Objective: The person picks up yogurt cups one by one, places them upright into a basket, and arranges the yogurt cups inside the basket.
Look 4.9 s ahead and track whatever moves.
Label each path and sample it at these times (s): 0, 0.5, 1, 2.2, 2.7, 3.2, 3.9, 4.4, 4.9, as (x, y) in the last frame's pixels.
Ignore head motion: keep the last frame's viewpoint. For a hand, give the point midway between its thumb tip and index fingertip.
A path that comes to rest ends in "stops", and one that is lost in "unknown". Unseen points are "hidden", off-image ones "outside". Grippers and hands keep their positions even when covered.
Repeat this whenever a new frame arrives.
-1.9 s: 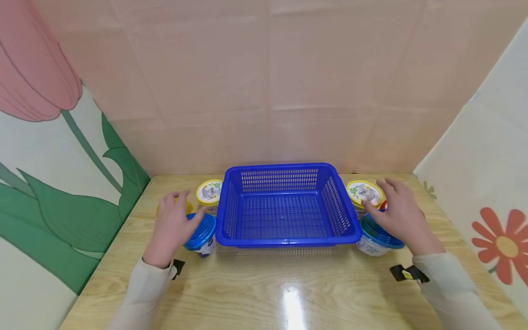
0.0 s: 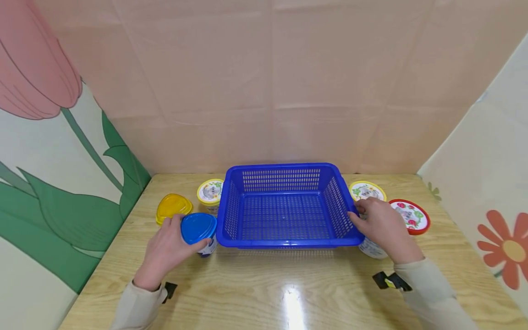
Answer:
yogurt cup with blue triangular lid: (200, 233) (200, 233) (198, 231) (193, 219) (194, 212) (198, 205) (203, 196) (211, 190) (220, 184)
left hand: (205, 228) (205, 227) (203, 225) (197, 211) (198, 205) (202, 197) (208, 189) (216, 184) (225, 177)

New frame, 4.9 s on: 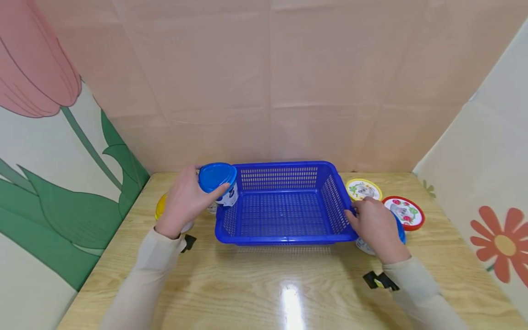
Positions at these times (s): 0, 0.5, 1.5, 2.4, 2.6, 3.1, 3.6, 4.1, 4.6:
yogurt cup with blue triangular lid: (219, 182) (228, 177) (243, 176) (248, 181) stops
left hand: (224, 176) (232, 169) (246, 167) (252, 172) (253, 174) (256, 177) stops

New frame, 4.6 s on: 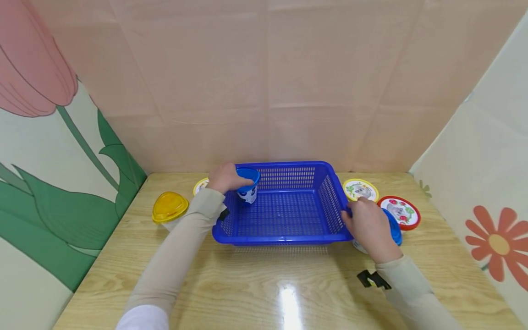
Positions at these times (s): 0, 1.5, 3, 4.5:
left hand: (255, 181) (247, 175) (182, 198) (181, 203)

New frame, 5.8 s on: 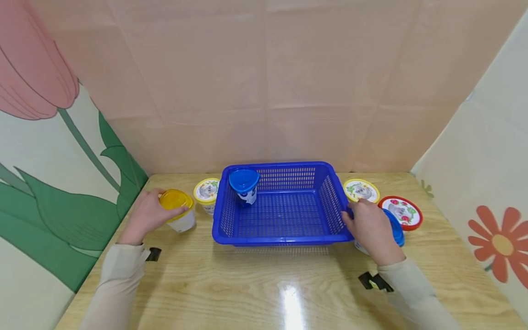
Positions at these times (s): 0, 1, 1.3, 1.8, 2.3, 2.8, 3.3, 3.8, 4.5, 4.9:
yogurt cup with yellow triangular lid: (179, 210) (182, 205) (182, 204) (184, 201) (186, 199) (189, 197) (192, 194) (197, 191) (208, 188) (217, 188)
left hand: (185, 200) (188, 197) (190, 196) (191, 194) (193, 191) (197, 188) (202, 186) (206, 183) (216, 180) (226, 179)

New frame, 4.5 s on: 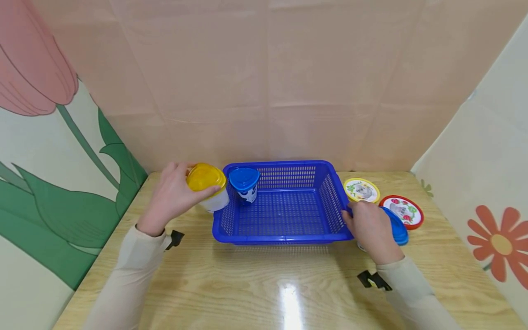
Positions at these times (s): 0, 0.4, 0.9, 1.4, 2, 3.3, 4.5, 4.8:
yogurt cup with yellow triangular lid: (209, 186) (217, 186) (226, 185) (229, 188) (231, 191) (237, 200) (243, 208) (243, 209)
left hand: (216, 178) (227, 178) (235, 178) (240, 179) (240, 181) (246, 190) (252, 203) (252, 204)

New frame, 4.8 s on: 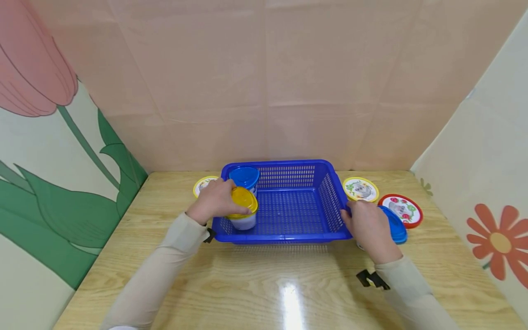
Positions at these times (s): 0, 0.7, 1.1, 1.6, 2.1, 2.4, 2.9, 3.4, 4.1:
left hand: (252, 204) (253, 206) (254, 206) (254, 206) (253, 203) (248, 191) (220, 180) (216, 182) (218, 186)

